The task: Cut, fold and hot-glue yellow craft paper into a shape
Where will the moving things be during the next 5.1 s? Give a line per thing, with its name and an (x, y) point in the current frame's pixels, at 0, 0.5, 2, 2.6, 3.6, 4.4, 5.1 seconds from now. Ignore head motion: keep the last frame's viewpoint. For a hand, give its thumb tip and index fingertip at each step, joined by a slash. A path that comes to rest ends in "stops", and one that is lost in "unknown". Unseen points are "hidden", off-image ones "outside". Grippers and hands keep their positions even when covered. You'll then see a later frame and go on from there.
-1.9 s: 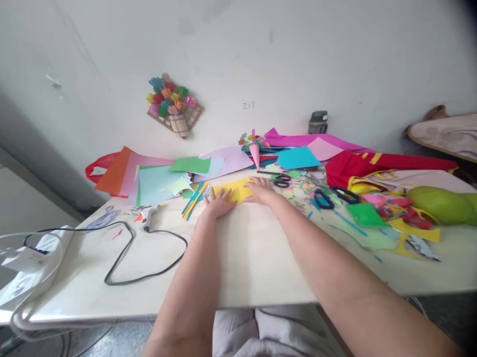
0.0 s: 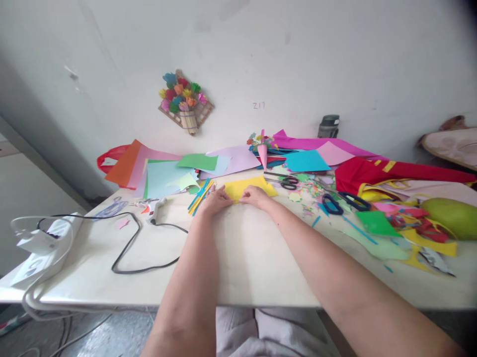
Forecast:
left hand: (232, 202)/(231, 202) (232, 202)/(230, 204) (233, 200)/(224, 192) (237, 199)/(224, 187) (229, 195)/(224, 187) unknown

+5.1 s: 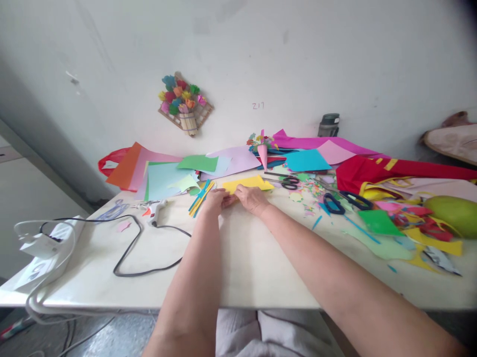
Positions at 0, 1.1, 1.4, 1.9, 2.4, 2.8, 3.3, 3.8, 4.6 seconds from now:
right hand: (239, 194)/(237, 197) (260, 198)/(264, 193) (271, 190)/(274, 184) (240, 196)/(240, 198) (283, 176)/(286, 176) (241, 197)/(240, 196) stops

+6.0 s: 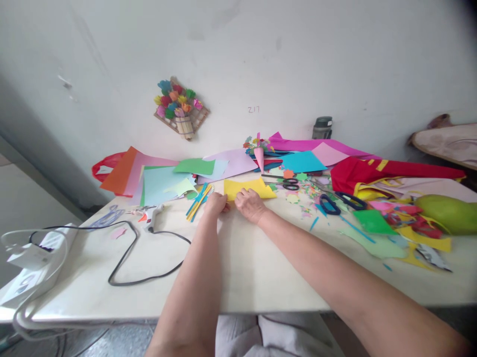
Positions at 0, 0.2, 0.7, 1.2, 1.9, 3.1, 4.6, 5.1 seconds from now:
yellow craft paper sheet: (248, 188) (248, 188) (249, 188) (248, 188) (241, 187) (242, 190) (239, 192) (238, 192)
right hand: (239, 201)/(237, 203) (239, 201)/(238, 203) (240, 200)/(238, 202) (241, 197)/(240, 199) (261, 190)/(262, 191) (262, 197)/(258, 193) (247, 202)/(246, 203) (246, 202)/(247, 202)

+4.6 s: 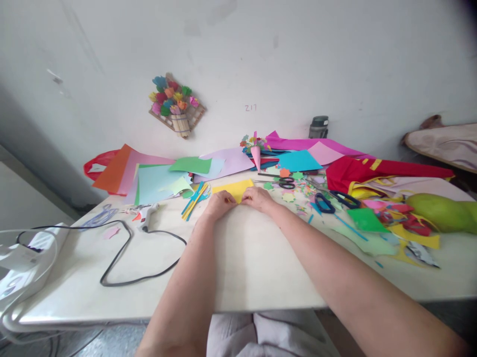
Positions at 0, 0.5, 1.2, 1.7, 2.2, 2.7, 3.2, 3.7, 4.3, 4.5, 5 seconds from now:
left hand: (235, 204)/(235, 204) (234, 203)/(233, 203) (232, 203)/(232, 204) (233, 202)/(231, 205) (232, 202)/(231, 203) (233, 202)/(231, 196) (233, 202)/(230, 195) (224, 193)/(226, 187) (238, 186)/(237, 184) (233, 186)/(235, 184) (229, 188)/(233, 185)

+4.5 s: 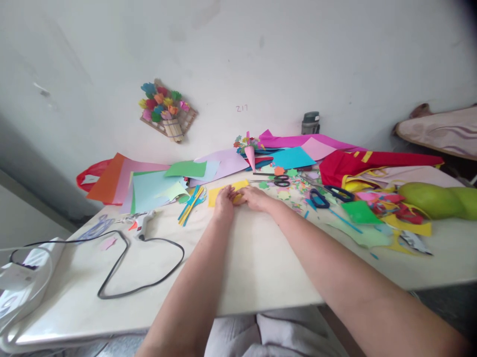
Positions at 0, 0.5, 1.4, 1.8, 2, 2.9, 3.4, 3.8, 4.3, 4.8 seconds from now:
left hand: (228, 188)/(230, 186) (224, 190)/(228, 187) (234, 192)/(231, 188) (238, 194)/(234, 189) (239, 194)/(235, 190) (244, 198)/(240, 193) (251, 201)/(252, 194) (260, 209)/(258, 199) (263, 209)/(259, 198) (265, 207)/(257, 199)
right hand: (246, 201)/(236, 204) (243, 202)/(243, 202) (244, 201)/(248, 202) (247, 200)/(251, 201) (247, 200)/(252, 201) (253, 198)/(257, 193) (256, 194)/(252, 182) (259, 193)/(253, 183) stops

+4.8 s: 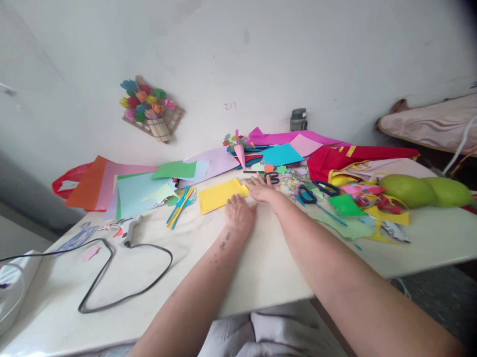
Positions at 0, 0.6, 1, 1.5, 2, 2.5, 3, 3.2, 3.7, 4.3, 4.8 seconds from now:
left hand: (255, 205)/(247, 197) (255, 205)/(248, 201) (253, 206)/(247, 202) (245, 210)/(241, 199) (245, 213)/(238, 204) (245, 213)/(238, 205) (226, 209)/(225, 202) (205, 213)/(208, 205) (205, 214)/(205, 212) stops
right hand: (251, 190)/(245, 181) (251, 190)/(244, 180) (250, 184)/(243, 176) (238, 195)/(232, 191) (233, 200)/(231, 194) (232, 200)/(230, 197) (226, 198)/(221, 197) (227, 202)/(221, 200) (220, 208)/(220, 206) (218, 209)/(219, 206) (217, 209)/(219, 207)

